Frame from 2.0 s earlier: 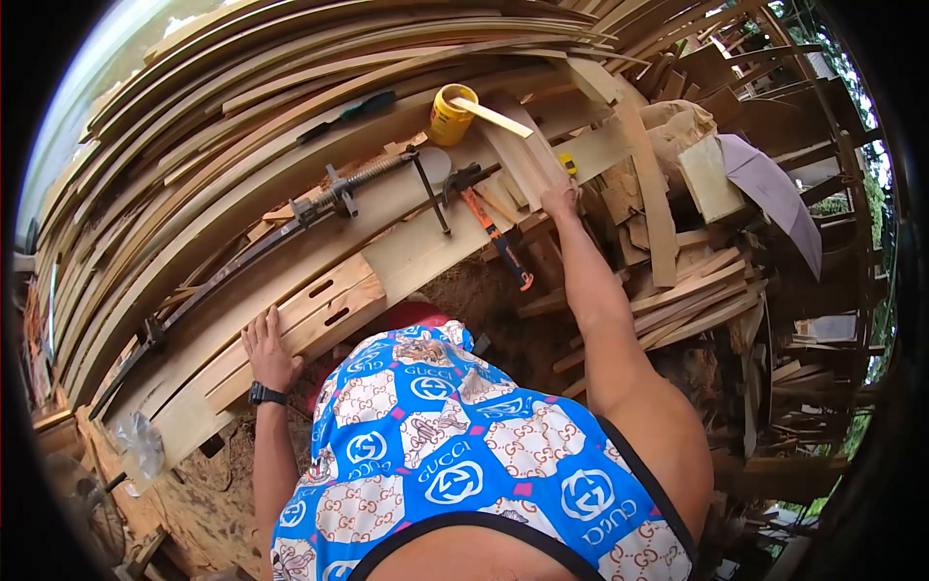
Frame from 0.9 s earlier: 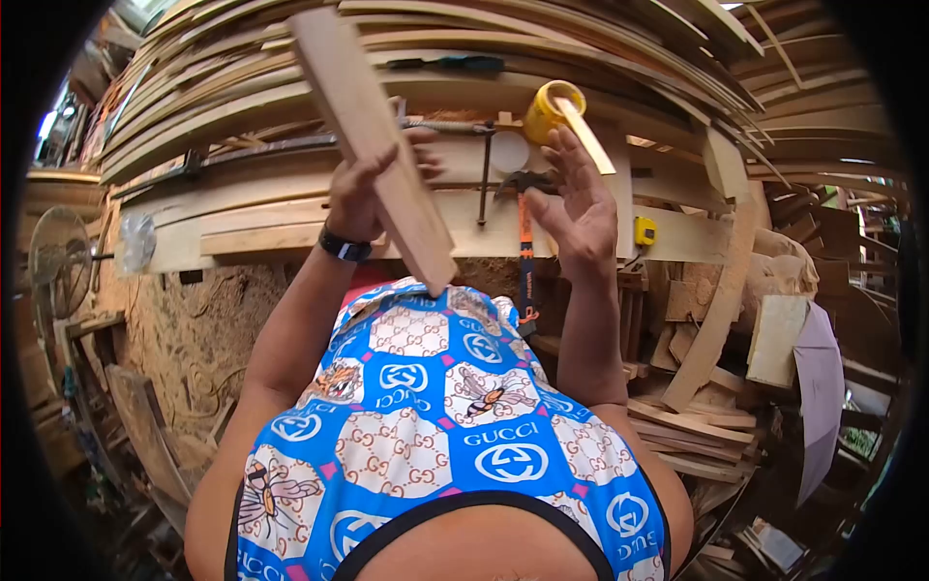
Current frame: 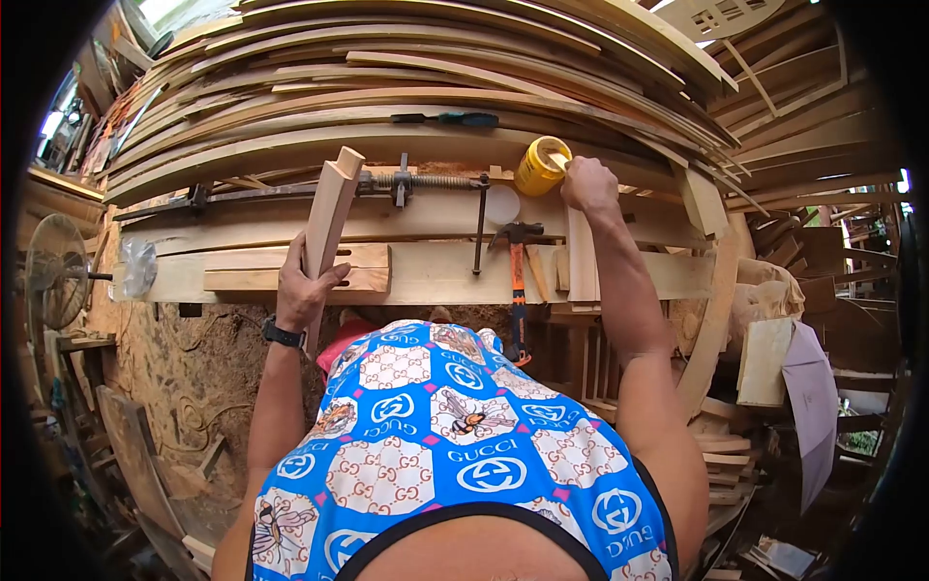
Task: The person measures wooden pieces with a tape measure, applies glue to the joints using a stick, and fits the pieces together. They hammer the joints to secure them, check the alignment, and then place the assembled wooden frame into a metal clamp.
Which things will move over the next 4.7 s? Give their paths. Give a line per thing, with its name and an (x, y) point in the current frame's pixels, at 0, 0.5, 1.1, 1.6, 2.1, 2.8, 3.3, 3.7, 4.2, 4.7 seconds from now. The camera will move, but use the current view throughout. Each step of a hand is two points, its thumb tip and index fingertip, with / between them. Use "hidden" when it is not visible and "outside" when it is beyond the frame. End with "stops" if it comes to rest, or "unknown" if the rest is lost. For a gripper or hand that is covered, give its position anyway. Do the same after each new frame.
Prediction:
short wooden board with tenon ends: (327, 240) (350, 237) (341, 215) (344, 222) (340, 229) (350, 226) (344, 228) (333, 231) (341, 232) (257, 219)
flat wooden glue stick: (569, 168) (569, 180) (487, 180) (425, 184) (441, 199) (431, 188) (417, 206) (424, 188) (429, 189) (463, 174)
left hand: (345, 260)/(318, 226) (369, 259)/(343, 216) (346, 234)/(342, 206) (344, 247)/(338, 204) (332, 247)/(337, 205) (343, 250)/(351, 205) (337, 245)/(345, 205) (338, 254)/(343, 215) (335, 256)/(345, 214) (263, 210)/(252, 190)
right hand: (574, 180)/(573, 171) (581, 206)/(579, 177) (504, 223)/(497, 189) (459, 217)/(439, 190) (482, 230)/(460, 199) (476, 217)/(467, 182) (474, 238)/(457, 203) (480, 225)/(468, 191) (491, 218)/(468, 196) (504, 210)/(491, 186)

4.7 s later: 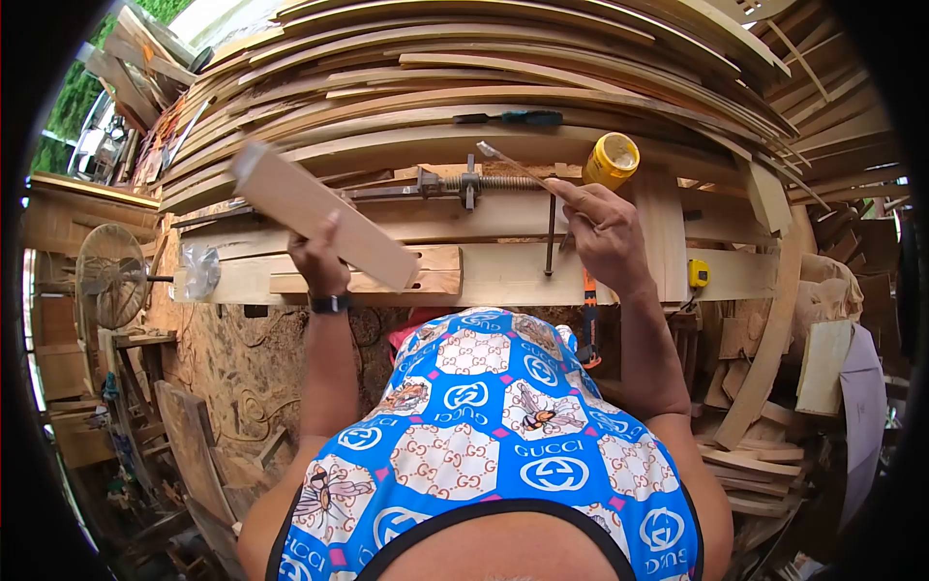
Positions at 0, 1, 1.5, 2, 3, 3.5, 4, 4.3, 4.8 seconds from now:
short wooden board with tenon ends: (328, 218) (406, 194) (451, 206) (386, 200) (389, 213) (397, 214) stops
flat wooden glue stick: (528, 173) (543, 178) (562, 156) (484, 178) (476, 210) (490, 201) (482, 214) (477, 218) (487, 207)
left hand: (334, 209)/(321, 191) (357, 222)/(364, 193) (433, 230)/(418, 187) (395, 217)/(389, 193) (385, 228)/(384, 194) (391, 233)/(394, 198) (389, 236)/(391, 202) stops
right hand: (570, 203)/(556, 179) (484, 202)/(486, 183) (483, 196)/(486, 178) (487, 227)/(496, 177) (517, 257)/(496, 212) (521, 228)/(506, 195) (516, 243)/(497, 208) (518, 256)/(498, 219) (517, 235)/(501, 203)

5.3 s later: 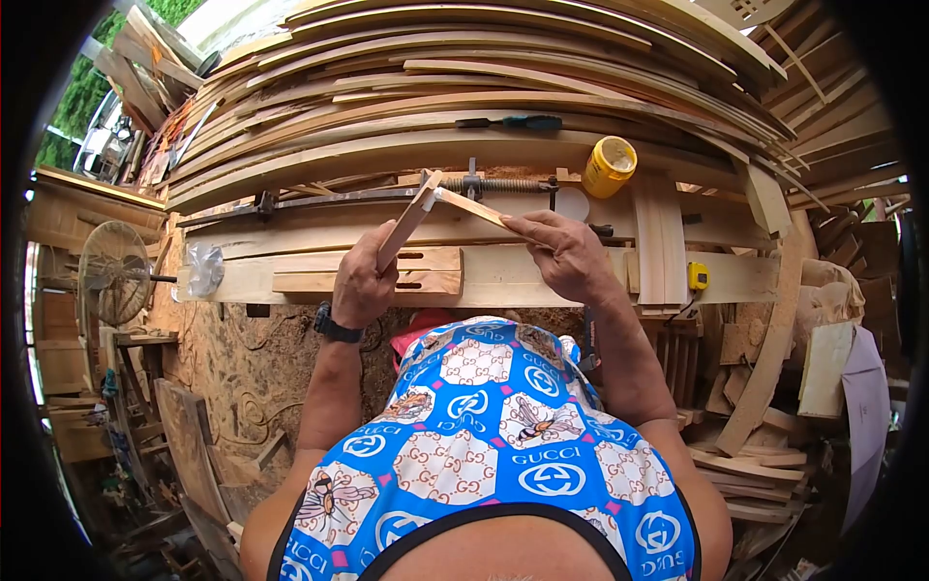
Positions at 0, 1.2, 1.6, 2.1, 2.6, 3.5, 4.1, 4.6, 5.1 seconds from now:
short wooden board with tenon ends: (399, 235) (402, 229) (402, 230) (402, 234) (372, 254) (401, 278) (425, 278) (432, 278) (435, 277)
flat wooden glue stick: (488, 215) (488, 216) (485, 229) (493, 223) (490, 222) (495, 281) (522, 278) (526, 265) (528, 286)
left hand: (391, 253)/(395, 218) (391, 248)/(395, 215) (391, 248)/(395, 214) (392, 252)/(395, 217) (376, 264)/(379, 237) (409, 264)/(408, 262) (440, 259)/(435, 263) (448, 256)/(443, 259) (452, 257)/(448, 258)
right hand: (532, 242)/(510, 216) (525, 243)/(508, 208) (523, 256)/(504, 221) (527, 247)/(511, 214) (526, 256)/(510, 225) (522, 281)/(509, 276) (550, 279)/(537, 272) (556, 261)/(541, 250) (541, 288)/(546, 288)

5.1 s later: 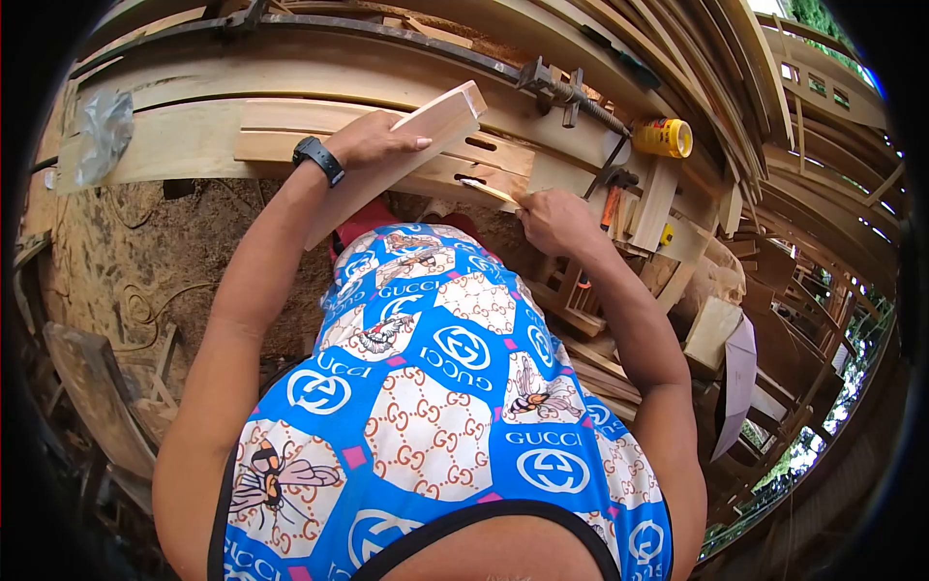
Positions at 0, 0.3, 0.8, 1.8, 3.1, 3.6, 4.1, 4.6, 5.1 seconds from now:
short wooden board with tenon ends: (392, 160) (393, 159) (396, 162) (396, 162) (355, 169) (328, 174) (336, 176) (368, 167) (385, 164)
flat wooden glue stick: (508, 199) (507, 190) (520, 193) (528, 158) (707, 163) (698, 177) (608, 173) (500, 174) (499, 157)
left hand: (427, 142)/(409, 136) (427, 142)/(410, 134) (433, 142)/(412, 138) (434, 139)/(412, 139) (382, 150)/(373, 148) (351, 154)/(342, 155) (361, 157)/(347, 156) (399, 149)/(379, 148) (420, 144)/(401, 141)
right hand: (526, 208)/(525, 206) (522, 193)/(526, 196) (551, 210)/(546, 209) (554, 164)/(536, 154) (714, 162)/(722, 162) (705, 194)/(703, 177) (627, 207)/(616, 185) (532, 193)/(519, 178) (517, 167)/(520, 175)

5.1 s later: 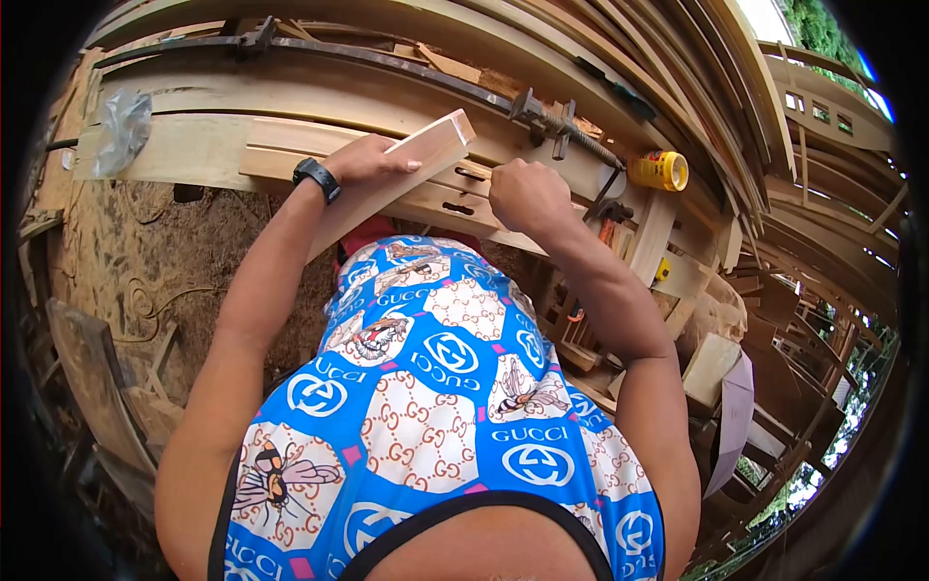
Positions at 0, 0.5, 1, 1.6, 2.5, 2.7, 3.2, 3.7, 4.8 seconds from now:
short wooden board with tenon ends: (386, 180) (388, 180) (382, 180) (381, 179) (377, 177) (377, 177) (375, 175) (371, 178) (338, 189)
flat wooden glue stick: (491, 177) (515, 187) (489, 183) (516, 196) (506, 174) (501, 174) (502, 168) (518, 173) (684, 188)
left hand: (418, 163)/(403, 161) (417, 166)/(405, 159) (416, 164)/(402, 160) (414, 164)/(399, 160) (406, 160)/(388, 160) (406, 160)/(393, 156) (404, 161)/(391, 158) (402, 165)/(388, 159) (348, 121)/(363, 169)
right hand: (506, 187)/(510, 195) (547, 210)/(537, 198) (502, 199)/(503, 198) (543, 220)/(531, 193) (524, 176)/(516, 169) (510, 174)/(515, 176) (514, 170)/(518, 170) (533, 174)/(524, 167) (655, 214)/(671, 198)

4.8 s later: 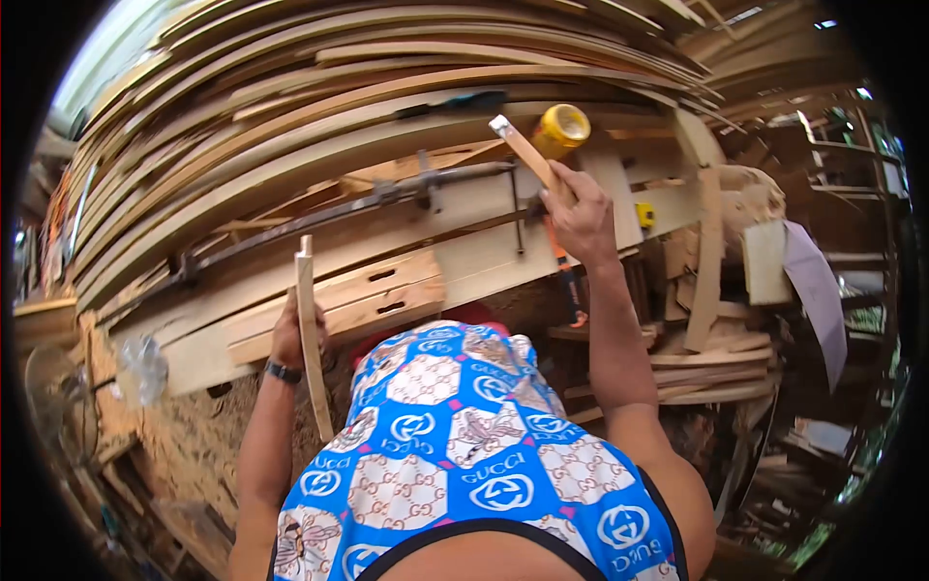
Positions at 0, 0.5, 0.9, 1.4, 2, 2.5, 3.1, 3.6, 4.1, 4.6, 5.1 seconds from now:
short wooden board with tenon ends: (309, 337) (270, 290) (258, 247) (314, 206) (351, 197) (386, 196) (313, 204) (289, 214) (290, 229) (283, 226) (276, 217)
flat wooden glue stick: (530, 155) (582, 139) (559, 143) (571, 166) stops
orange and black claw hammer: (562, 261) (562, 261) (562, 261) (562, 261) (562, 261) (562, 261) (562, 261) (510, 241) (456, 264) (370, 290) (373, 251)
left hand: (287, 287)/(318, 313) (248, 270)/(260, 250) (244, 251)/(247, 231) (294, 197)/(298, 181) (349, 199)/(346, 177) (387, 211)/(386, 185) (295, 198)/(296, 183) (296, 183)/(257, 181) (290, 189)/(251, 183) (293, 195)/(247, 184) (295, 200)/(247, 193)
right hand: (549, 190)/(557, 162) (589, 147)/(596, 140) (561, 147)/(574, 114) (461, 211)/(466, 173) (487, 235)/(498, 204) (497, 247)/(506, 216) (521, 257)/(534, 226) (513, 253)/(522, 237) (452, 273)/(452, 279) (365, 271)/(366, 288) (372, 278)/(373, 257)

